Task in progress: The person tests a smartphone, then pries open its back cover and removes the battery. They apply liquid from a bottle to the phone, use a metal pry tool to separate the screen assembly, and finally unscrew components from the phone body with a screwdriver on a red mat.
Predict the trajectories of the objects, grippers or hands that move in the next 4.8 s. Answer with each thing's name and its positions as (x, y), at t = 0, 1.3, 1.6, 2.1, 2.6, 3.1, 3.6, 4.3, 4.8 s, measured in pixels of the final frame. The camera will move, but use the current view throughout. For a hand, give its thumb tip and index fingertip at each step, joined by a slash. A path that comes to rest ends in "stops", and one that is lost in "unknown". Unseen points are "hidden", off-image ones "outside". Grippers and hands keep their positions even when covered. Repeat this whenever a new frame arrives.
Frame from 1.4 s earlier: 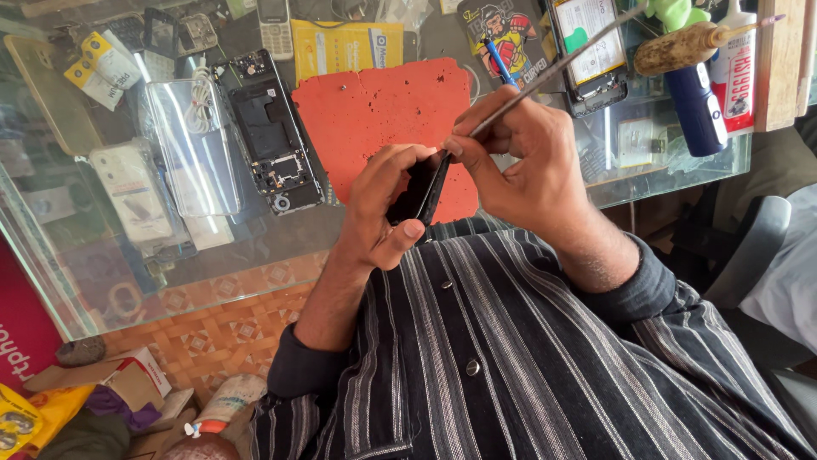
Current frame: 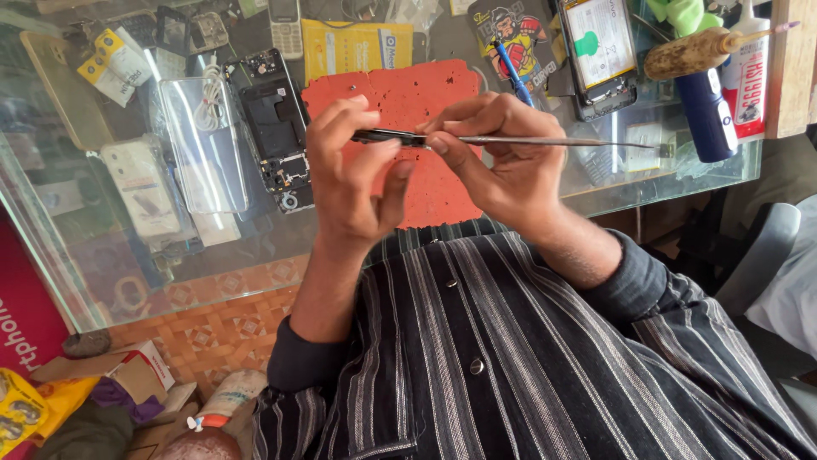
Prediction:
phone body frame: (387, 138) (357, 143) (364, 150) (369, 161) (402, 189) (386, 190) (385, 222) (413, 169) (415, 171)
green-backed phone screen: (389, 132) (363, 132) (368, 139) (373, 138) (418, 143) (424, 151) (411, 187) (432, 169) (432, 171)
metal pry tool: (543, 141) (488, 159) (484, 166) (514, 160) (462, 180) (464, 183) (456, 184) (488, 183) (487, 186)
left hand: (402, 157)/(377, 143) (327, 124)/(324, 120) (335, 131)/(318, 129) (346, 147)/(326, 133) (425, 199)/(405, 157) (393, 227)/(335, 175) (353, 161)/(391, 136) (430, 202)/(407, 121) (436, 201)/(410, 120)
right hand: (440, 138)/(462, 134) (413, 146)/(428, 154) (432, 161)/(448, 162) (451, 156)/(466, 159) (429, 166)/(425, 140) (435, 170)/(430, 134) (439, 185)/(418, 172) (428, 220)/(444, 121) (426, 210)/(429, 133)

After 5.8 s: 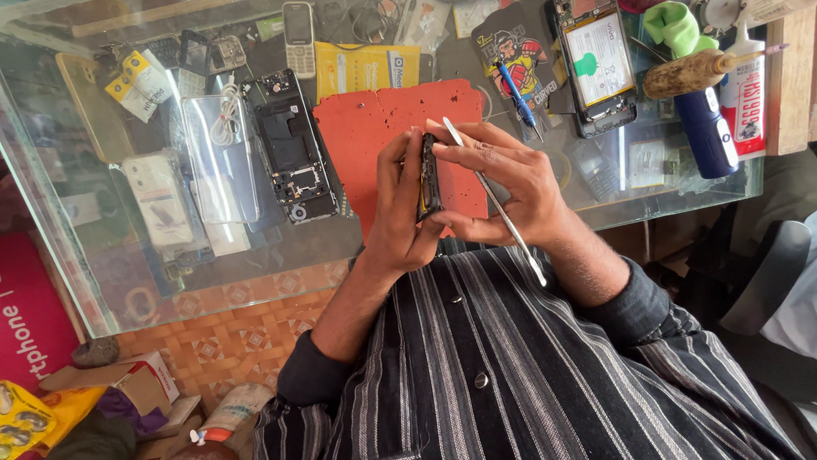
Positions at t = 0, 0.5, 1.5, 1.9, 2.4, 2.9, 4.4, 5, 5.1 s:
phone body frame: (425, 179) (428, 180) (411, 173) (431, 174) (438, 175) (427, 181) (416, 210) (405, 193) (416, 190)
green-backed phone screen: (444, 183) (445, 180) (456, 153) (473, 148) (477, 151) (469, 159) (497, 198) (504, 139) (503, 121)
metal pry tool: (494, 201) (492, 203) (429, 207) (425, 165) (429, 161) (429, 158) (450, 148) (538, 59) (545, 48)
left hand: (450, 213)/(413, 131) (457, 216)/(414, 136) (428, 175)/(407, 124) (461, 183)/(410, 125) (462, 190)/(424, 136) (469, 196)/(417, 137) (397, 161)/(432, 158) (393, 144)/(414, 143) (410, 141)/(416, 140)
right hand: (439, 217)/(440, 143) (443, 212)/(444, 150) (444, 150)/(457, 141) (461, 145)/(466, 134) (470, 150)/(474, 135) (475, 146)/(472, 130) (494, 133)/(485, 127) (560, 73)/(558, 64) (570, 69)/(567, 57)

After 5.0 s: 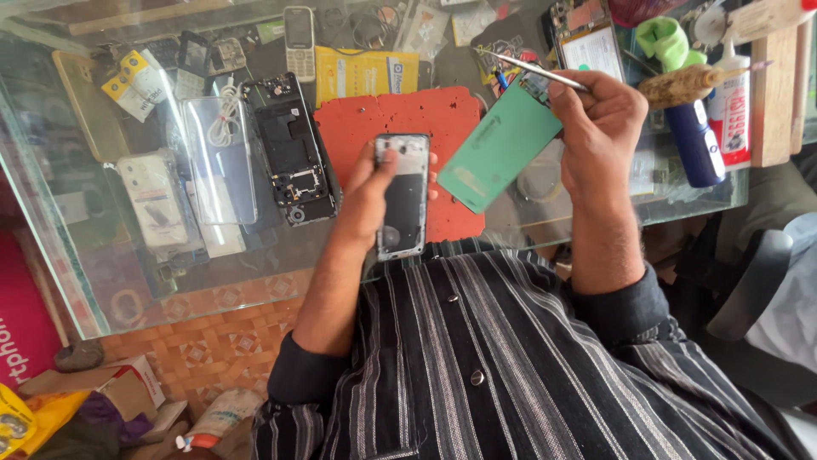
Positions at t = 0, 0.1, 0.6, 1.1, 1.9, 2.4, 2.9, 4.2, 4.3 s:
phone body frame: (402, 197) (412, 194) (423, 190) (426, 186) (426, 186) (426, 186) (426, 186) (416, 183) (418, 186)
green-backed phone screen: (500, 146) (499, 129) (498, 114) (465, 111) (434, 124) (248, 189) (182, 179) (158, 202) (158, 202)
metal pry tool: (534, 69) (540, 59) (563, 51) (520, 89) (498, 109) (549, 93) (481, 103) (486, 111) (486, 111)
dark blue electric screwdriver: (694, 144) (694, 144) (694, 144) (694, 144) (694, 144) (694, 144) (694, 144) (692, 134) (710, 136)
black opened phone chassis: (290, 149) (290, 149) (290, 149) (292, 144) (269, 162) stops
left hand: (391, 149)/(412, 147) (408, 146)/(413, 145) (405, 137)/(385, 113) (339, 171)/(329, 159) (388, 180)/(370, 157) (212, 182)/(215, 172) (170, 174)/(126, 145) (447, 184)/(389, 127) (445, 186)/(389, 131)
right hand: (555, 83)/(553, 74) (565, 79)/(562, 67) (575, 82)/(570, 64) (539, 100)/(535, 77) (507, 119)/(500, 94) (521, 118)/(534, 146) (496, 136)/(522, 149) (668, 157)/(707, 142) (689, 160)/(726, 144)

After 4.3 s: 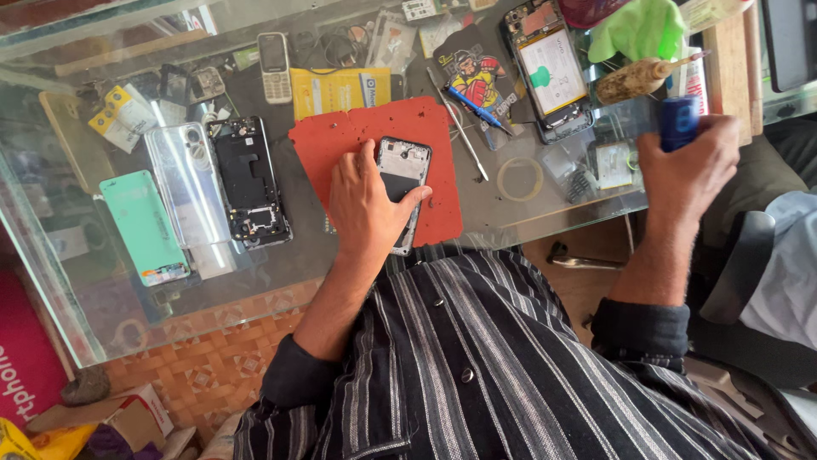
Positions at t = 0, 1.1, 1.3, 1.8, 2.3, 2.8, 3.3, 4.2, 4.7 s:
phone body frame: (401, 194) (380, 178) (384, 180) (389, 186) (388, 194) (386, 199) stops
dark blue electric screwdriver: (678, 124) (472, 192) (463, 187) (464, 185) (479, 175) (488, 164) (480, 166) stops
left hand: (427, 192)/(368, 143) (377, 153)/(366, 116) (387, 141)/(380, 117) (395, 137)/(382, 127) (402, 141)/(393, 137) (408, 149)/(401, 144) (411, 152)/(406, 149) (404, 154)/(408, 151) (405, 156)/(407, 151)
right hand: (664, 149)/(698, 131) (468, 206)/(475, 169) (464, 202)/(469, 162) (463, 196)/(472, 160) (480, 183)/(483, 148) (493, 175)/(490, 137) (488, 175)/(484, 138) (486, 176)/(482, 136) (483, 179)/(480, 139)

